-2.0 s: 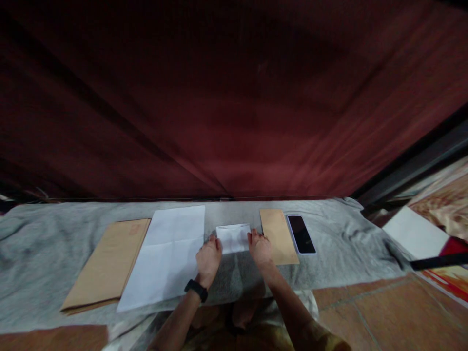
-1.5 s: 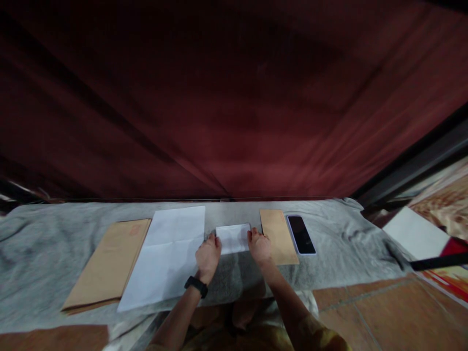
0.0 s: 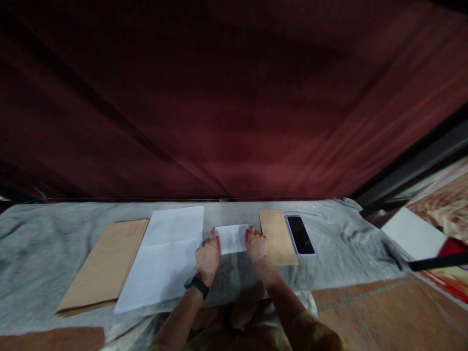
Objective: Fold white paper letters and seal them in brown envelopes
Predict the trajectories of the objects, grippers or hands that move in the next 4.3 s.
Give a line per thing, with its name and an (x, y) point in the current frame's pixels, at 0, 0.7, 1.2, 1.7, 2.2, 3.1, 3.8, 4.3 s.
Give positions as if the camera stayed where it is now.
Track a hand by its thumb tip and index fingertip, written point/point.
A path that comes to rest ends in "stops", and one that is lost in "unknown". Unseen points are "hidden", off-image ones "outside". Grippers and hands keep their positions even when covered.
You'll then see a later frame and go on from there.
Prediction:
left hand: (215, 239)/(212, 237) (234, 254)/(234, 238) (226, 257)/(229, 240) (235, 243)/(233, 229) (229, 244)/(220, 231) (226, 248)/(220, 233) (229, 250)/(227, 235) (218, 257)/(224, 246)
right hand: (249, 233)/(252, 230) (251, 234)/(253, 228) (230, 240)/(230, 229) (237, 241)/(239, 226) (240, 240)/(243, 227) (234, 241)/(235, 229) (238, 241)/(242, 227) (238, 240)/(243, 227)

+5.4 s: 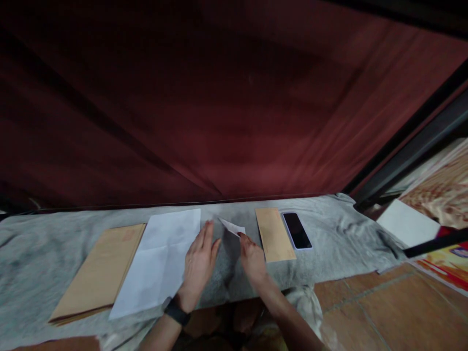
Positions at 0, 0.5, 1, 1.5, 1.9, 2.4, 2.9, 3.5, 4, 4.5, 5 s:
small folded white paper letter: (233, 228) (233, 236) (230, 246) stops
left hand: (217, 243)/(213, 224) (221, 247)/(221, 243) (213, 244)/(218, 233) (216, 242)/(220, 232) (215, 244)/(219, 233) (240, 260)/(235, 241) (228, 261)/(221, 244) (236, 261)/(234, 244) (231, 269)/(222, 250) (226, 270)/(222, 251) (233, 250)/(231, 236)
right hand: (243, 243)/(236, 235) (242, 242)/(235, 242) (245, 252)/(246, 251) (236, 253)/(233, 241) (233, 252)/(234, 237) (238, 255)/(234, 239) (241, 252)/(244, 237) (243, 253)/(245, 238) (246, 253)/(248, 238) (232, 250)/(231, 237) (238, 251)/(234, 236)

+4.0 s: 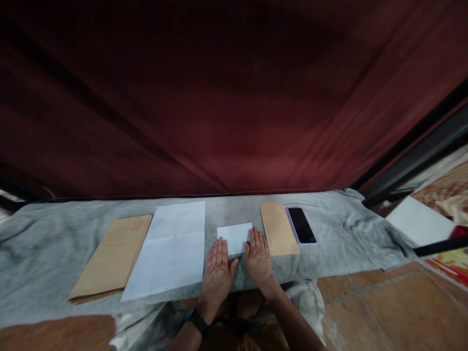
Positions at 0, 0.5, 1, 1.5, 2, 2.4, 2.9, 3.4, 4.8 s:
left hand: (234, 260)/(226, 242) (230, 261)/(225, 243) (237, 242)/(234, 229) (231, 245)/(226, 229) (225, 252)/(220, 235) (220, 256)/(219, 239) (232, 261)/(238, 244) (237, 258)/(239, 243) (224, 245)/(223, 248)
right hand: (249, 246)/(251, 231) (235, 242)/(234, 229) (242, 243)/(238, 228) (243, 240)/(247, 227) (253, 246)/(250, 229) (257, 250)/(251, 230) (256, 249)/(251, 231) (254, 246)/(253, 238) (256, 243)/(256, 238)

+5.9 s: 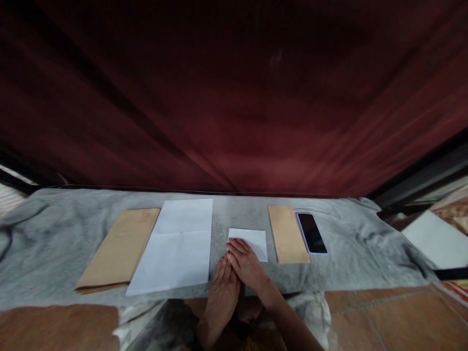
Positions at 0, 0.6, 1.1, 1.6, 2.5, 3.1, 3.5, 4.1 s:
left hand: (231, 278)/(237, 261) (238, 279)/(237, 258) (243, 283)/(238, 259) (244, 286)/(238, 260) (246, 287)/(239, 262) (245, 285)/(238, 260) (245, 286)/(238, 261) (233, 266)/(239, 257)
right hand: (230, 255)/(225, 246) (230, 239)/(227, 228) (252, 257)/(252, 242) (255, 257)/(254, 241) (255, 257)/(254, 241) (255, 257)/(254, 241) (254, 256)/(253, 241) (253, 260)/(245, 249)

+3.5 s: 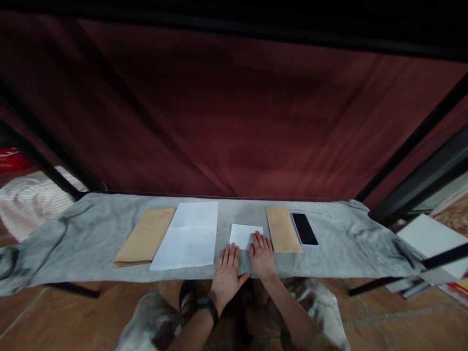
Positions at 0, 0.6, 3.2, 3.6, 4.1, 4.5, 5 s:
left hand: (245, 272)/(239, 250) (235, 254)/(240, 247) (239, 245)/(239, 239) (237, 235)/(241, 224) (240, 237)/(235, 226) stops
right hand: (253, 246)/(253, 235) (252, 251)/(246, 241) (250, 219)/(244, 213) (243, 237)/(239, 226) (249, 234)/(250, 223) (252, 234)/(256, 222) (256, 228)/(255, 227)

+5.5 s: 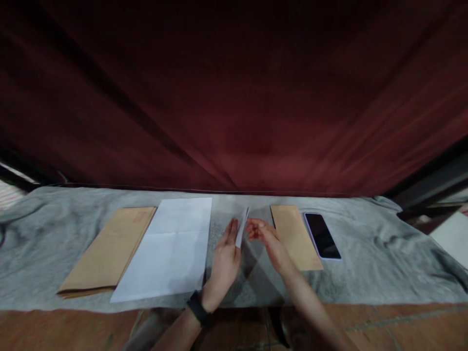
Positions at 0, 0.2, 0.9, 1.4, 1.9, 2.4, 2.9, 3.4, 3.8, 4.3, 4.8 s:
small folded white paper letter: (242, 227) (234, 223) (242, 235) (243, 238) (243, 238) (243, 239) (244, 240) (243, 226) (239, 229) (248, 234) (248, 237)
left hand: (238, 239)/(239, 223) (230, 226)/(236, 224) (226, 240)/(226, 236) (228, 242)/(228, 233) (241, 246)/(237, 228) (232, 247)/(227, 230) (233, 247)/(227, 232) (227, 237)/(218, 220) (238, 243)/(233, 232) (236, 241)/(233, 244) (230, 234)/(228, 239)
right hand: (259, 223)/(250, 222) (254, 225)/(253, 223) (259, 231)/(260, 217) (243, 243)/(245, 228) (250, 244)/(247, 229) (252, 245)/(253, 229) (253, 234)/(251, 223) (258, 231)/(259, 233) (252, 236)/(252, 237) (256, 231)/(254, 229) (262, 229)/(264, 225)

